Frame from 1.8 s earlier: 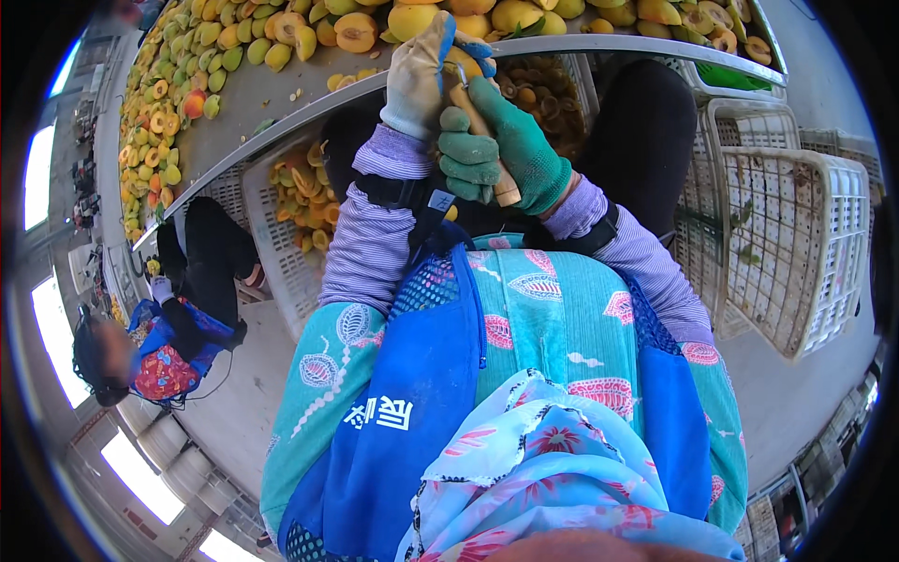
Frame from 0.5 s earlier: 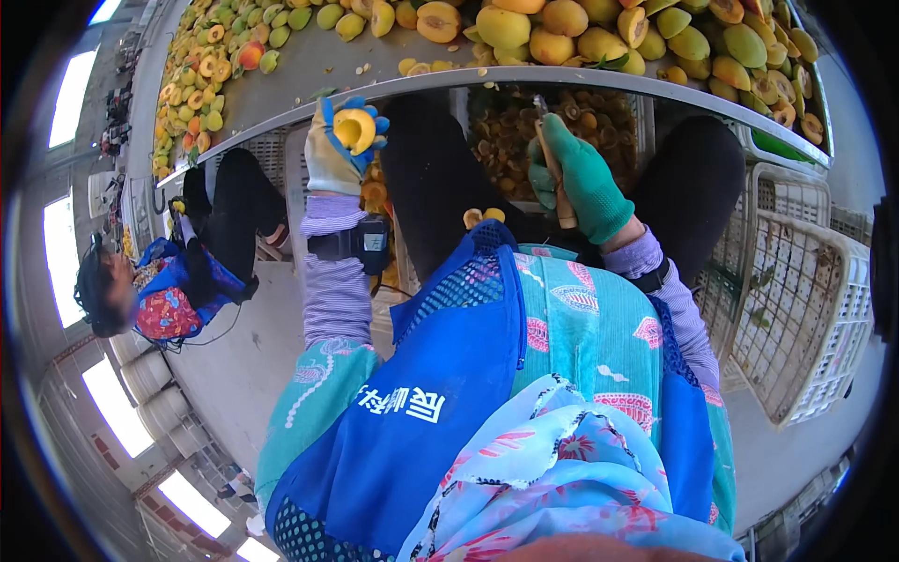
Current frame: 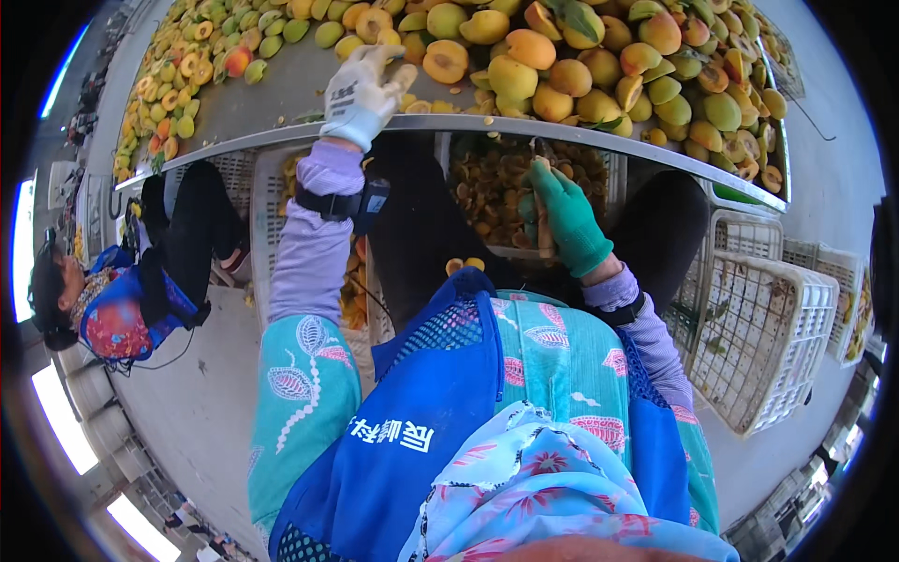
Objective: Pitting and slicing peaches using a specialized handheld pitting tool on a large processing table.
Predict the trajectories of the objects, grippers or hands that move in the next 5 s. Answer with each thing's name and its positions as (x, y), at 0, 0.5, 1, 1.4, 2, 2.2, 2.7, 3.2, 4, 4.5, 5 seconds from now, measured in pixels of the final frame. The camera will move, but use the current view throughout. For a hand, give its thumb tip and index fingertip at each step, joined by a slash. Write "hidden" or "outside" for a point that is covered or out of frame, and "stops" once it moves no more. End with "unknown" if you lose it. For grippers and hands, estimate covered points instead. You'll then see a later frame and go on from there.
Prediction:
wooden-handled pitting tool: (541, 200) (498, 136) (516, 145) (512, 169) (532, 202) (515, 225) (535, 220) (486, 125) (511, 155) (519, 188) (537, 210)
orange peach half: (445, 60) (469, 103) (506, 105) (513, 122) (529, 128) (487, 147) hidden hidden hidden hidden hidden
yellow peach half: (374, 24) (374, 24) (374, 24) (374, 24) (374, 24) (374, 24) (375, 24) (431, 72) (501, 120) (520, 128) (529, 135)
left hand: (404, 77)/(392, 57) (451, 72)/(467, 68) (477, 65)/(496, 69) (491, 75)/(507, 86) (520, 81)/(541, 108) (448, 97)/(495, 117) (380, 53)/(364, 42) (420, 48)/(437, 52) (507, 114)/(504, 89) (507, 97)/(515, 97) (499, 85)/(533, 110)
right hand: (540, 162)/(525, 184) (486, 121)/(500, 131) (504, 135)/(511, 147) (506, 142)/(487, 161) (537, 147)/(525, 186) (514, 175)/(510, 225) (539, 181)/(525, 209) (479, 121)/(477, 126) (506, 143)/(499, 158) (521, 144)/(499, 176) (542, 155)/(529, 201)

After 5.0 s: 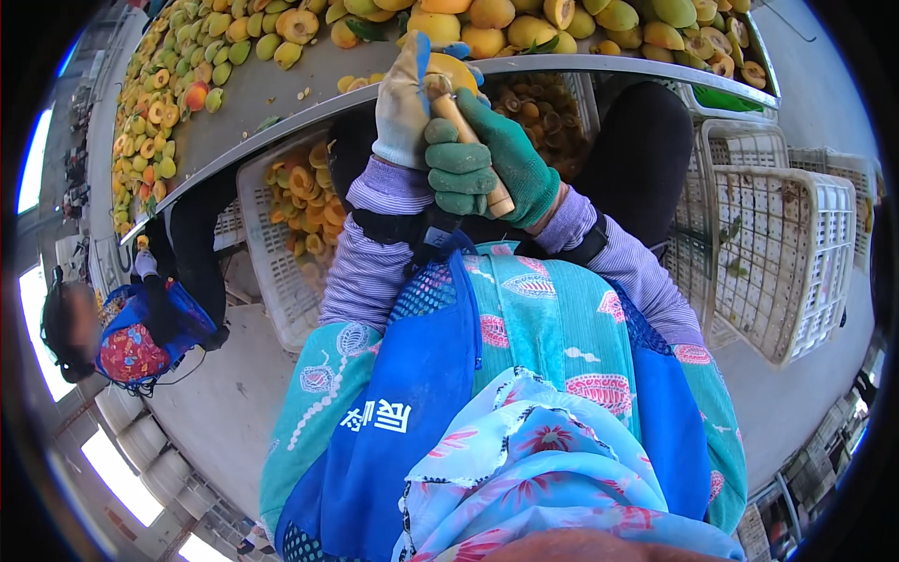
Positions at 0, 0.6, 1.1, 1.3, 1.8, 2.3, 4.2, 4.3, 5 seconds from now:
wooden-handled pitting tool: (469, 145) (475, 147) (425, 82) (434, 90) (462, 121) (483, 133) (510, 133) (506, 127) (479, 113)
yellow peach half: (288, 55) (291, 36) (397, 57) (417, 53) (440, 68) (448, 85) hidden hidden hidden
left hand: (403, 39)/(452, 52) (304, 50)/(287, 45) (359, 31)/(402, 30) (386, 29)/(414, 27) (434, 36)/(446, 47) (437, 50)/(468, 68) (303, 91)/(289, 95) (307, 63)/(294, 66) (324, 26)/(329, 23)
right hand: (463, 90)/(452, 136) (464, 104)/(457, 134) (413, 76)/(432, 89) (423, 77)/(433, 93) (440, 72)/(436, 123) (465, 91)/(464, 135) (491, 89)/(488, 126) (487, 85)/(484, 122) (464, 66)/(460, 107)

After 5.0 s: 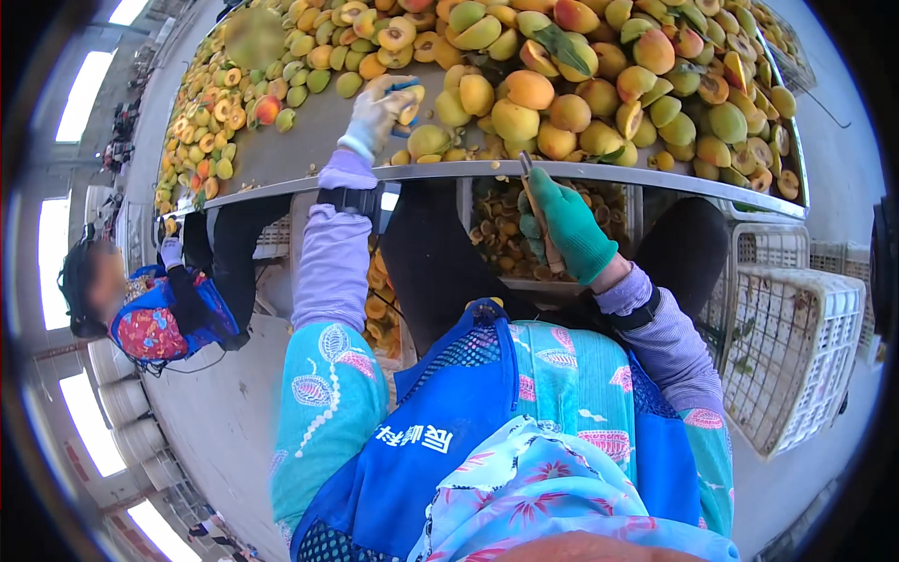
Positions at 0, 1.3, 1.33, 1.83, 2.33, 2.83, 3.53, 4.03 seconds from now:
wooden-handled pitting tool: (541, 214) (524, 210) (523, 211) (524, 228) (560, 263) (523, 191) (521, 183) (519, 217)
yellow peach half: (407, 103) (510, 159) (509, 156) (522, 160) (363, 238) hidden hidden hidden
yellow-green peach half: (428, 142) (428, 142) (428, 142) (428, 142) (428, 142) (424, 125) (507, 149) (518, 149)
left hand: (409, 89)/(412, 83) (503, 149)/(510, 128) (500, 150)/(507, 129) (502, 123)/(526, 134) (374, 184)/(371, 185) (395, 101)/(424, 97) (497, 130)/(496, 111) (498, 111)/(515, 121)
right hand: (536, 168)/(525, 204) (522, 172)/(501, 206) (524, 170)/(501, 207) (520, 174)/(500, 217) (560, 217)/(545, 246) (514, 176)/(508, 186) (511, 171)/(512, 182) (515, 169)/(500, 207)

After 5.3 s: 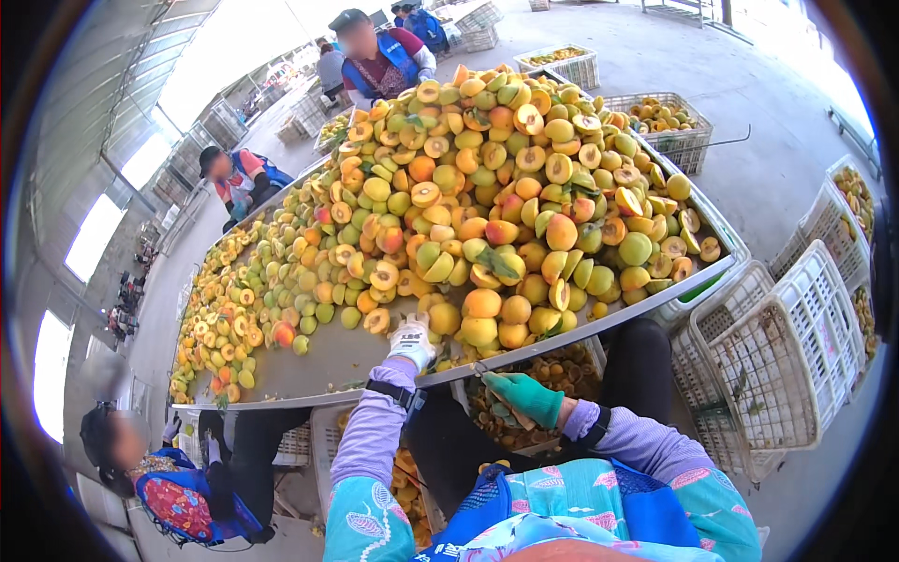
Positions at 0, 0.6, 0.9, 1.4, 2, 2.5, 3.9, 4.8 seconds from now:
wooden-handled pitting tool: (503, 396) (481, 358) (484, 357) (493, 392) (505, 395) (498, 401) (482, 361) (503, 422)
yellow-green peach half: hidden (453, 336) (464, 340) (475, 346) (498, 351) (470, 354) hidden hidden
yellow peach half: (444, 318) (444, 318) (444, 318) (444, 318) (444, 318) (444, 318) (473, 332) (385, 395)
left hand: (434, 346)/(421, 312) (423, 320)/(454, 311) (452, 324)/(465, 314) (459, 330)/(473, 331) (486, 327)/(505, 341) (438, 338)/(469, 340) (456, 313)/(460, 311) (368, 374)/(387, 373)
right hand: (491, 369)/(493, 395) (468, 355)/(479, 363) (473, 351)/(484, 366) (480, 357)/(483, 395) (498, 362)/(494, 392) (492, 370)/(493, 402) (471, 351)/(472, 368) (486, 390)/(491, 423)

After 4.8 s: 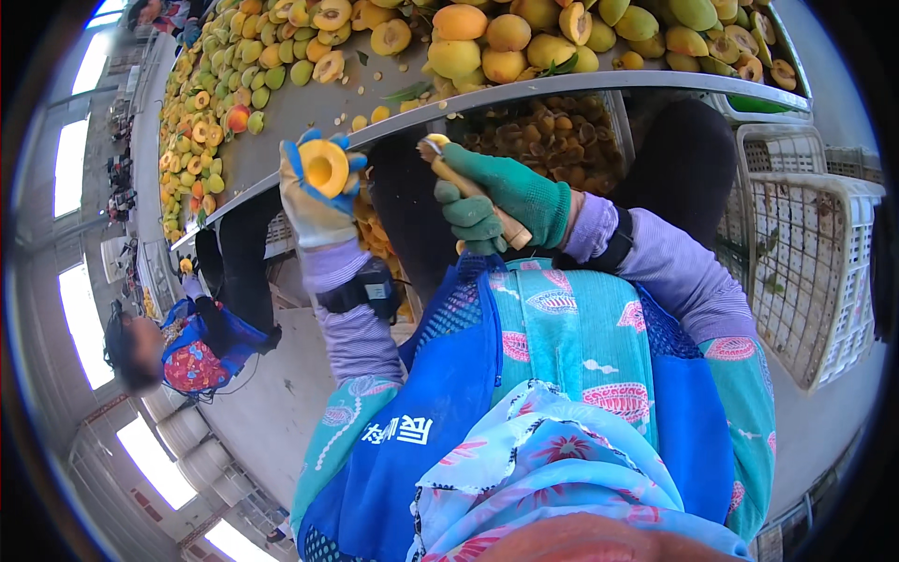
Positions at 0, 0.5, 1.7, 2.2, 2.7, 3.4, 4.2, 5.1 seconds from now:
wooden-handled pitting tool: (475, 195) (465, 108) (475, 134) (480, 127) (453, 180) (447, 107) (461, 126) (470, 131)
yellow peach half: (391, 37) (391, 40) (462, 67) (467, 61) (381, 141) hidden hidden hidden
yellow peach half: (329, 66) (329, 66) (329, 66) (329, 66) (329, 66) (380, 69) (448, 92) (460, 88)
left hand: (300, 146)/(325, 138) (399, 51)/(369, 38) (420, 33)/(447, 40) (439, 36)/(465, 41) (343, 122)/(384, 115) (382, 61)/(381, 52) (417, 72)/(433, 69) (424, 59)/(445, 60)
right hand: (452, 147)/(457, 197) (445, 81)/(452, 118) (455, 91)/(452, 138) (467, 75)/(460, 120) (440, 136)/(446, 185) (432, 109)/(446, 117) (444, 113)/(451, 137) (452, 107)/(451, 136)

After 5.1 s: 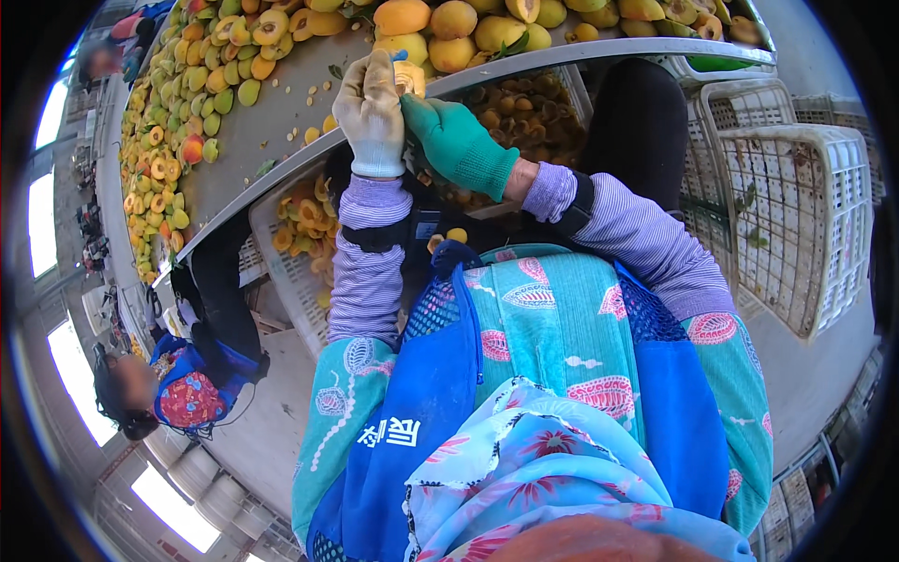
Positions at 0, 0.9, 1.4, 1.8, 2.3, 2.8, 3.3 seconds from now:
wooden-handled pitting tool: (424, 124) (421, 164) (474, 160) (422, 101) (426, 112) (437, 147) (447, 152)
yellow peach half: (409, 80) (394, 96) hidden hidden hidden hidden hidden
yellow peach half: (403, 48) (403, 48) (393, 53) (367, 76) (400, 83) (416, 74) (425, 83)
left hand: (368, 55)/(391, 54) (352, 68)/(403, 67) (401, 71)/(358, 43) (330, 74)/(358, 59) (390, 70)/(378, 51) (380, 51)/(403, 48) (381, 48)/(425, 56)
right hand: (403, 101)/(406, 131) (401, 110)/(401, 160) (447, 123)/(448, 158) (409, 103)/(422, 108) (405, 101)/(417, 126) (413, 98)/(405, 146) (428, 98)/(423, 143)

